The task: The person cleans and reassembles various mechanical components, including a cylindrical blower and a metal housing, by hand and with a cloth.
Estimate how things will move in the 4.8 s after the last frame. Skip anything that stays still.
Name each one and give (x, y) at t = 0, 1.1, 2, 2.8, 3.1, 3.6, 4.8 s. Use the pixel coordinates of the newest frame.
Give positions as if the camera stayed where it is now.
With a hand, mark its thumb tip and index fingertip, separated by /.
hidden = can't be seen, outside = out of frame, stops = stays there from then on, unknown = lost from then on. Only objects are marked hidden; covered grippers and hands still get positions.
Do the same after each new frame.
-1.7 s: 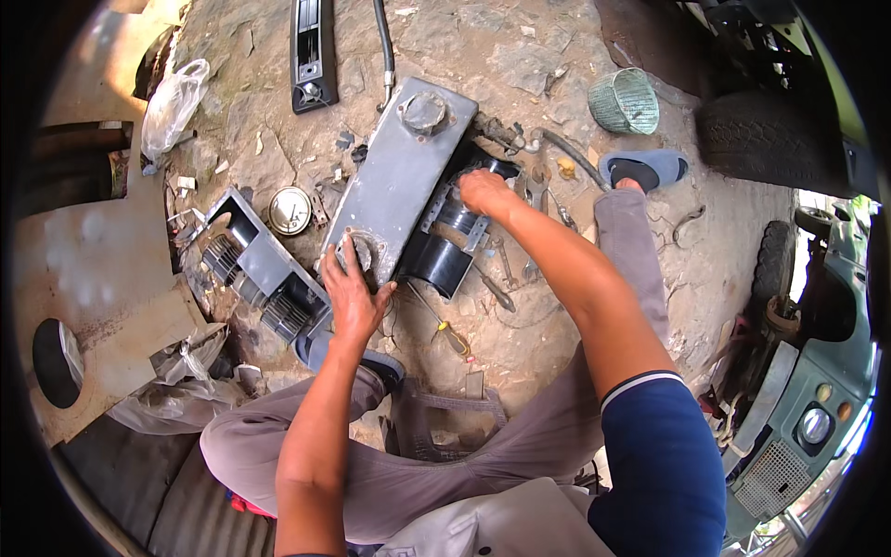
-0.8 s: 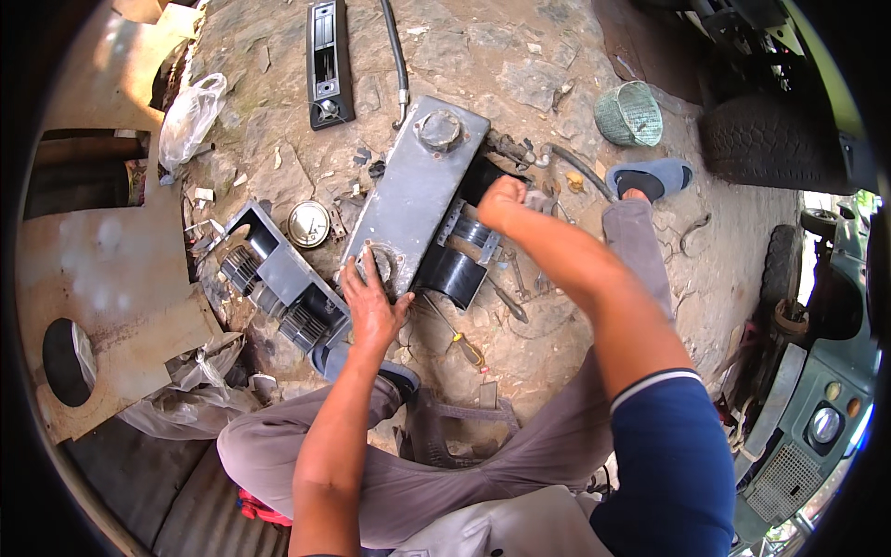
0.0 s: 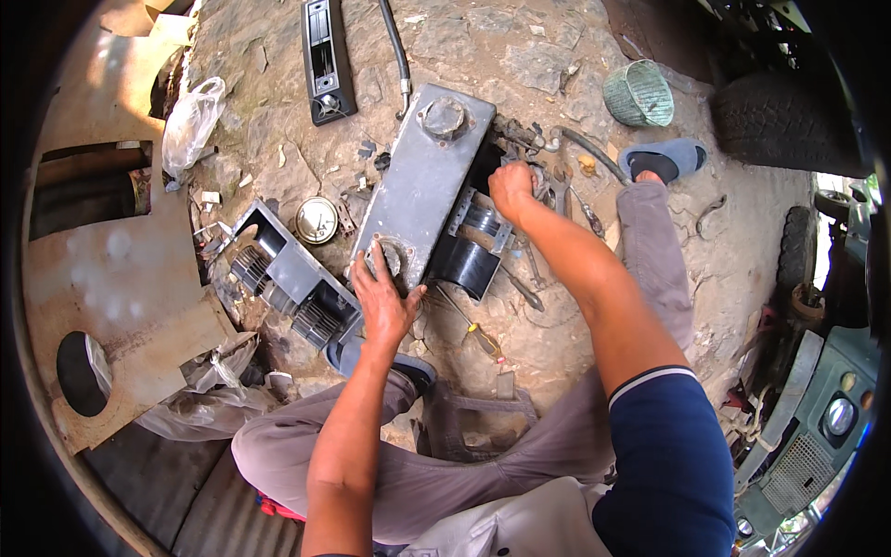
grey cleaning cloth: (535, 181) (530, 205) (587, 230) (570, 215) (663, 221) (514, 214) (541, 292)
left hand: (419, 292)/(371, 244) (422, 287)/(377, 240) (414, 285)/(367, 237) (414, 286)/(364, 238) (413, 285)/(363, 238) (416, 288)/(368, 241) (397, 282)/(353, 244)
right hand: (504, 190)/(510, 187) (530, 195)/(530, 191) (625, 241)/(624, 218) (621, 254)/(628, 241) (692, 208)/(654, 178) (498, 216)/(506, 203) (564, 271)/(559, 249)

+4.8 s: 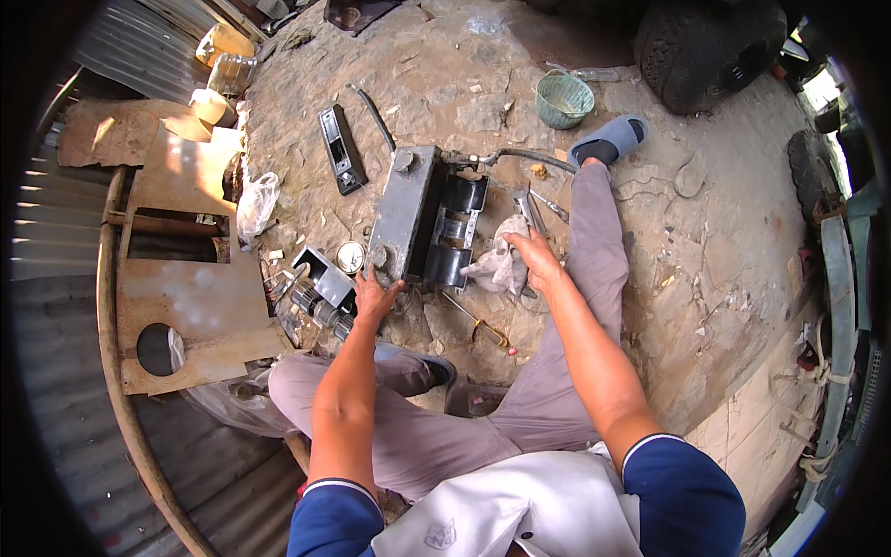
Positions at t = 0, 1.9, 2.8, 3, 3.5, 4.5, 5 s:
grey cleaning cloth: (501, 260) (438, 287) (482, 340) (472, 306) (465, 308) (432, 153) (416, 261)
left hand: (404, 283)/(372, 262) (388, 289)/(391, 284) (467, 317)/(466, 316) (447, 301)/(451, 305) (432, 290)/(454, 283) (399, 247)/(388, 235) (392, 244)/(386, 236)
right hand: (507, 235)/(509, 227) (463, 252)/(458, 235) (463, 326)/(457, 301) (513, 282)/(507, 275) (453, 312)/(446, 281) (429, 157)/(444, 148) (404, 274)/(415, 269)

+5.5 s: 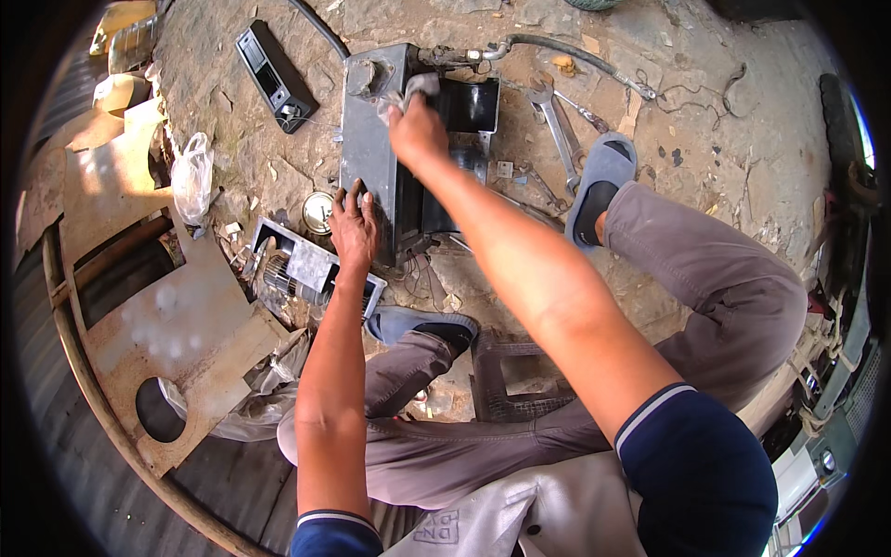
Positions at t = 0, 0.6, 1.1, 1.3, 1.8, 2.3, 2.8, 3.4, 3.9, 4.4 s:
grey cleaning cloth: (412, 95) (410, 252) (425, 240) (420, 247) (426, 248) (428, 230) (448, 269) (435, 268) (427, 256) (433, 255)
right hand: (393, 109)/(412, 102) (421, 254)/(426, 228) (437, 214)/(440, 207) (408, 262)/(413, 252) (430, 277)/(428, 254) (435, 250)/(432, 224) (449, 268)/(445, 249) (445, 261)/(448, 246) (425, 258)/(436, 238) (432, 259)/(446, 238)

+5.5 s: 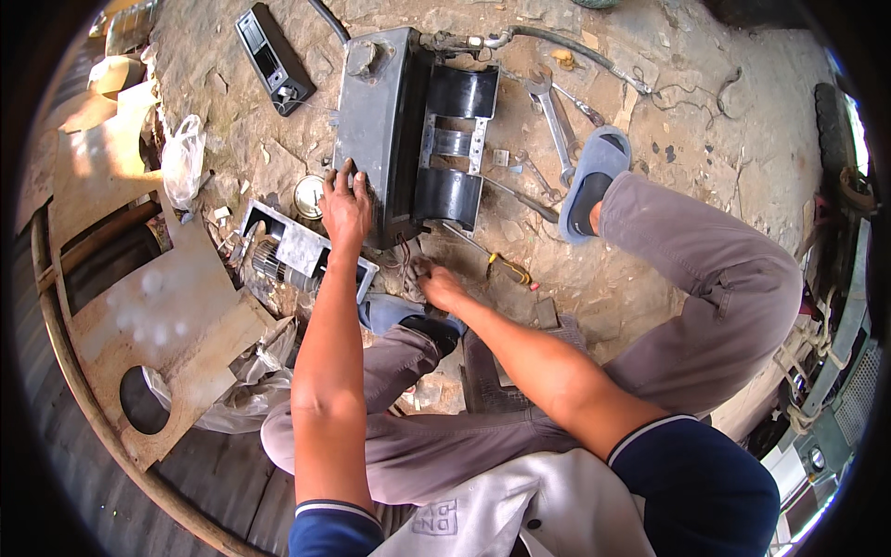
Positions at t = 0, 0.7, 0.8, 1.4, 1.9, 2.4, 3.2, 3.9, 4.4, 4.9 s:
grey cleaning cloth: (414, 272) (405, 230) (403, 253) (416, 239) (400, 266) (403, 212) (398, 236) (406, 222) (401, 261) (524, 229)
right hand: (420, 271)/(422, 261) (401, 249)/(399, 237) (411, 260)/(407, 253) (421, 248)/(426, 228) (417, 281)/(420, 263) (382, 235)/(400, 213) (403, 266)/(410, 248) (395, 240)/(401, 239) (406, 283)/(408, 266) (534, 260)/(537, 220)

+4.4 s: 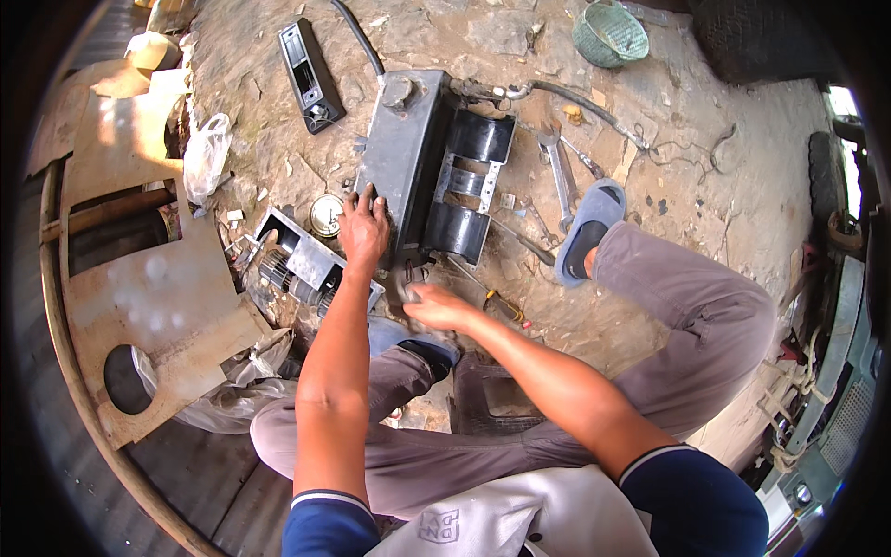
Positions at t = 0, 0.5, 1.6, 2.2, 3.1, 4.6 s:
grey cleaning cloth: (405, 287) (524, 267) (546, 296) (538, 296) (545, 305) (802, 239)
left hand: (380, 200)/(369, 186) (385, 205)/(365, 199) (517, 302)/(488, 295) (502, 313)/(491, 296) (543, 307)/(529, 301) (650, 248)/(625, 212)
right hand: (408, 307)/(411, 294) (532, 295)/(536, 260) (591, 292)/(585, 262) (572, 282)/(563, 252) (580, 267)/(579, 243) unknown

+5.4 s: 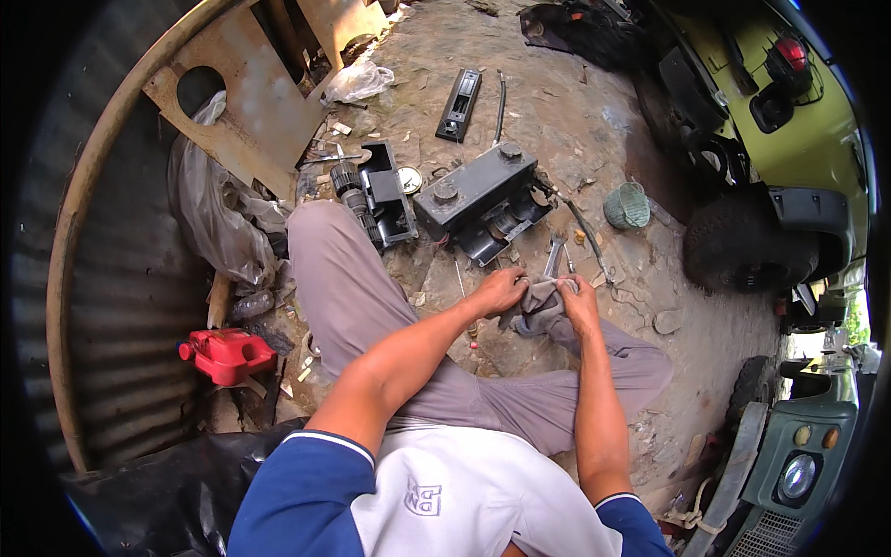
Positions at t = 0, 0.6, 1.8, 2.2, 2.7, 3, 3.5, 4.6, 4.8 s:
grey cleaning cloth: (539, 299) (550, 306) (511, 268) (508, 210) (483, 253) (507, 215) (516, 206) (509, 247) (547, 234)
left hand: (527, 281)/(521, 278) (529, 316)/(538, 293) (460, 211)/(440, 182) (465, 220)/(454, 187) stops
right hand: (558, 284)/(559, 279) (564, 273)/(562, 261) (519, 245)/(521, 241) (495, 219)/(509, 214) (489, 229)/(493, 233) (482, 228)/(503, 215) (509, 209)/(517, 212) (514, 245)/(519, 246) (539, 222)/(545, 222)

